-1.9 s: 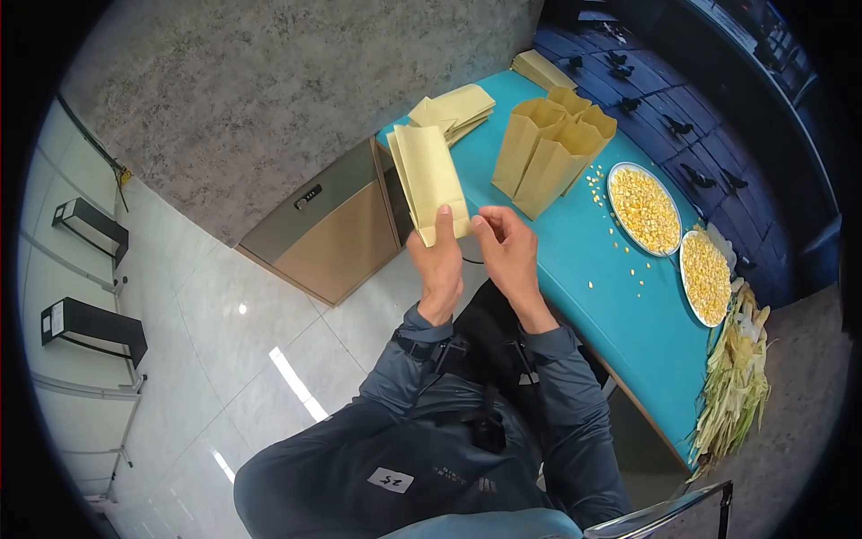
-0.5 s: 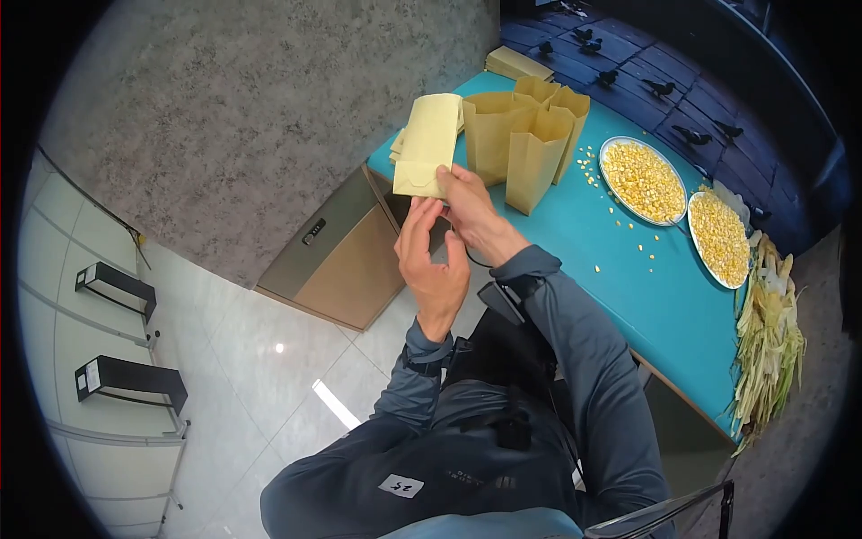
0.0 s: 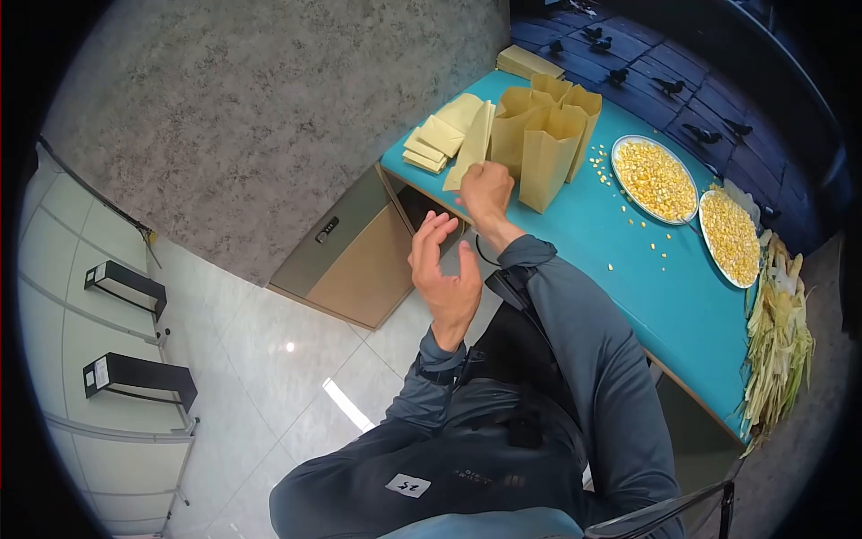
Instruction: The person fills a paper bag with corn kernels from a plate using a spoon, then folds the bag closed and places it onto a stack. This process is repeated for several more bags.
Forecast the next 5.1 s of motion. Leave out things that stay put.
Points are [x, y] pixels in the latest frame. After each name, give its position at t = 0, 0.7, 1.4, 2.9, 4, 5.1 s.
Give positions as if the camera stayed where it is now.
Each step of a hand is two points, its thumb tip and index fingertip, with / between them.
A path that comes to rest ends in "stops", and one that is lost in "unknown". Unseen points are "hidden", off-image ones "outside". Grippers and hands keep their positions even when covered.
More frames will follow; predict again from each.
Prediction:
folded brown paper bag: [470, 146] [469, 150] [424, 187] [472, 157] [476, 164] [476, 164]
brown paper bag: [510, 131] [510, 131] [510, 131] [510, 131] [512, 151] [683, 196]
left hand: [461, 244]/[454, 223] [465, 252]/[459, 235] [449, 235]/[428, 207] [437, 204]/[441, 190] [493, 238]/[490, 223] [648, 233]/[616, 177]
right hand: [475, 163]/[467, 176] [477, 176]/[466, 184] [486, 133]/[502, 118] [466, 201]/[468, 198] [517, 123]/[515, 107] [706, 268]/[720, 249]

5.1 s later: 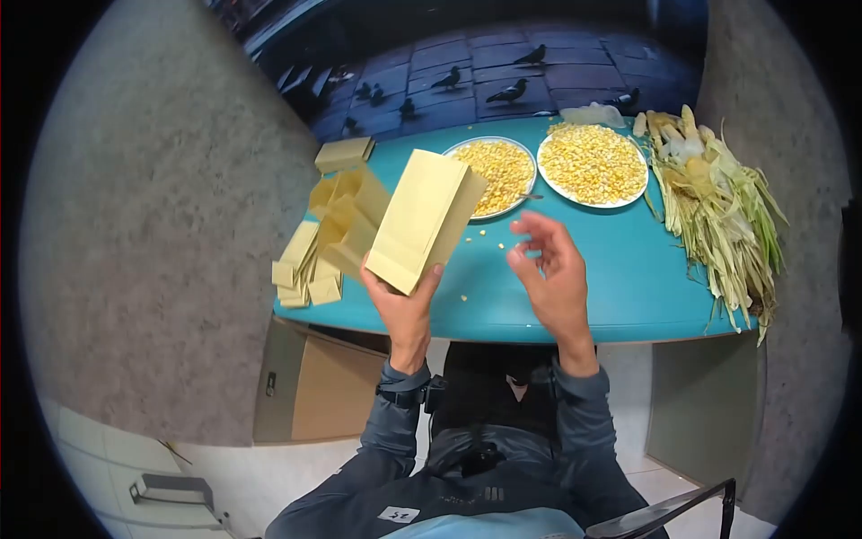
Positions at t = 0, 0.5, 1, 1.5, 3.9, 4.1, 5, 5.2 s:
brown paper bag: [424, 220] [480, 166] [465, 161] [458, 167] [463, 152] [461, 148] [452, 140] [452, 140]
left hand: [438, 265]/[382, 242] [454, 203]/[406, 185] [437, 187]/[396, 168] [436, 187]/[396, 166] [459, 130]/[410, 109] [458, 124]/[409, 104] [451, 119]/[400, 101] [448, 119]/[396, 100]
right hand: [509, 255]/[521, 220] [567, 267]/[565, 259] [567, 271]/[565, 266] [563, 278]/[561, 272] unknown

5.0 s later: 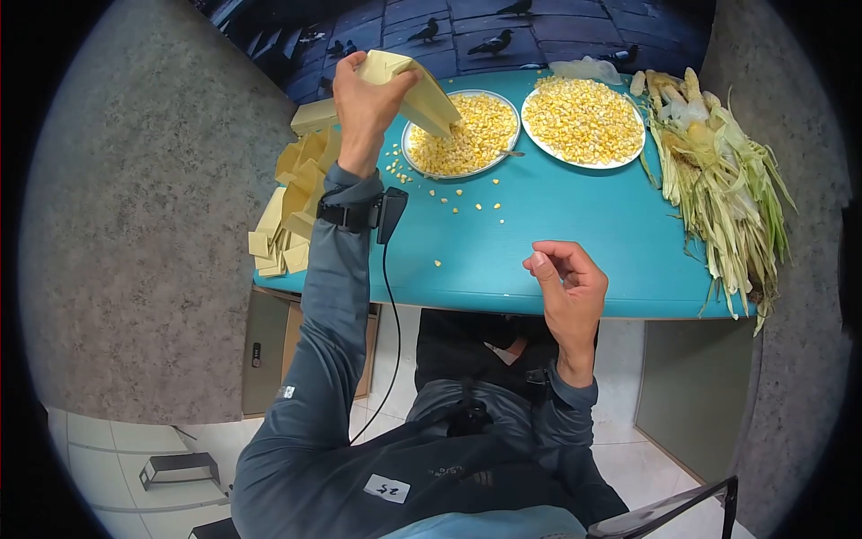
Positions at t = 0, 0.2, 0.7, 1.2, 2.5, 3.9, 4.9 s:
brown paper bag: [415, 94] [415, 94] [400, 91] [517, 215] [365, 234] [293, 229] [293, 229]
small metal spoon: [510, 152] [510, 152] [510, 152] [510, 152] hidden hidden [446, 144]
left hand: [416, 72]/[362, 57] [412, 71]/[356, 55] [403, 87]/[335, 71] [484, 283]/[419, 208] [327, 290]/[339, 281] [311, 331]/[295, 321] [346, 283]/[338, 281]
right hand: [536, 254]/[535, 247] [534, 254]/[533, 249] [522, 253]/[521, 246] [495, 222]/[505, 197] [368, 304]/[368, 282] [442, 163]/[436, 144] [462, 130]/[465, 127]

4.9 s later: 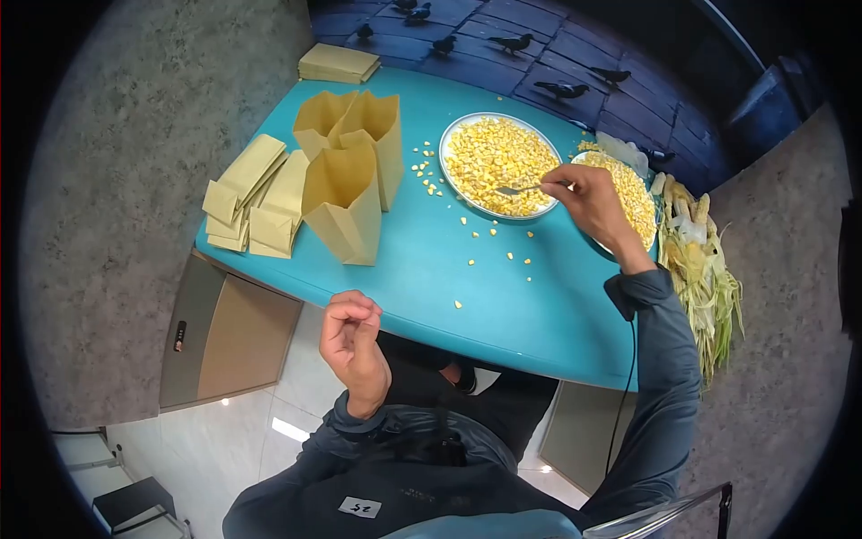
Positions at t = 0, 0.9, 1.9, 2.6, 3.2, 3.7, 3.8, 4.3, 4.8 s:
small metal spoon: [523, 189] [511, 171] [512, 160] [536, 170] [554, 167] [550, 198] stops
brown paper bag: [321, 125] [321, 125] [321, 125] [321, 125] [321, 125] [321, 125] [321, 125] [321, 125] [315, 164]
left hand: [370, 316]/[364, 313] [368, 318]/[360, 314] [356, 318]/[347, 315] [362, 319]/[351, 318] [352, 323]/[345, 324] [358, 323]/[349, 322] [352, 327]/[342, 326] [325, 329]/[316, 329] [270, 354]/[260, 351]
right hand: [547, 185]/[549, 181] [533, 170]/[536, 170] [533, 153]/[538, 152] [559, 170]/[563, 170] [580, 172]/[582, 172] [576, 209]/[578, 207] [571, 210]/[574, 203] [344, 143]/[351, 114] [307, 132]/[307, 114]

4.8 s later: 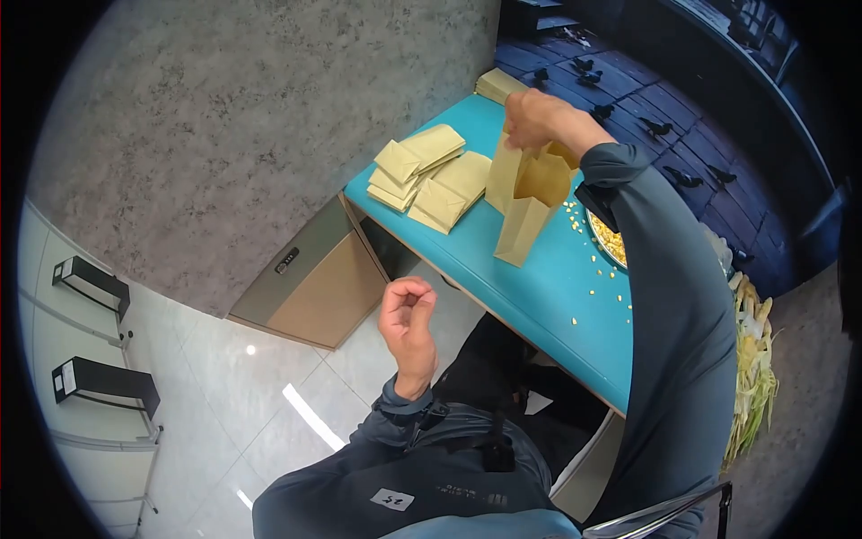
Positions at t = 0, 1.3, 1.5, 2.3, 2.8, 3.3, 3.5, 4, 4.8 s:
brown paper bag: [506, 167] [635, 227] [640, 225] [650, 207] [652, 202] [658, 190] [658, 193] [658, 198] [668, 195]
left hand: [428, 296]/[423, 290] [628, 285]/[595, 219] [631, 266]/[607, 209] [656, 219]/[641, 165] [669, 211]/[653, 152] [675, 197]/[663, 137] [674, 201]/[665, 139] [671, 209]/[669, 143] [680, 207]/[684, 141]
right hand: [517, 140]/[516, 126] [700, 301]/[711, 280] [664, 337]/[668, 324] [679, 362]/[674, 354] stops

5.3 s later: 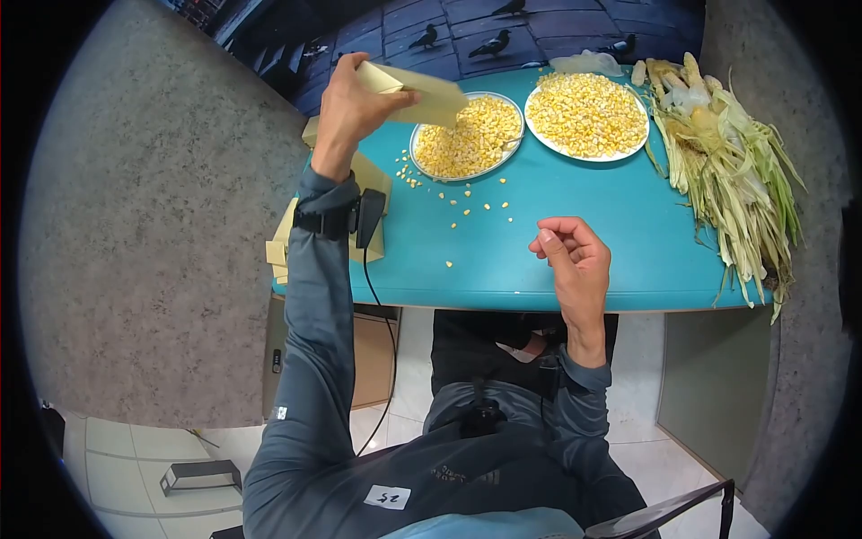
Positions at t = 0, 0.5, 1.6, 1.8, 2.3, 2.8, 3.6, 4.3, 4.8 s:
brown paper bag: [414, 96] [393, 115] [402, 216] [395, 214] [397, 235] [191, 265] [269, 247] stops
brown paper bag: [369, 240] [369, 240] [369, 240] [369, 240] [369, 240] [369, 240] [369, 240] [369, 240] [323, 243]
left hand: [412, 98]/[364, 59] [424, 148]/[351, 113] [455, 274]/[436, 235] [445, 263]/[429, 232] [434, 259]/[437, 241] [241, 273]/[236, 269] [329, 251]/[308, 241] [331, 248]/[286, 236] [375, 273]/[314, 235]
right hand: [542, 229]/[539, 223] [529, 231]/[527, 221] [478, 229]/[469, 210] [467, 232]/[471, 207] [473, 228]/[474, 211] [414, 249]/[417, 230] [400, 263]/[402, 257] [308, 239]/[297, 220] [312, 242]/[309, 233]

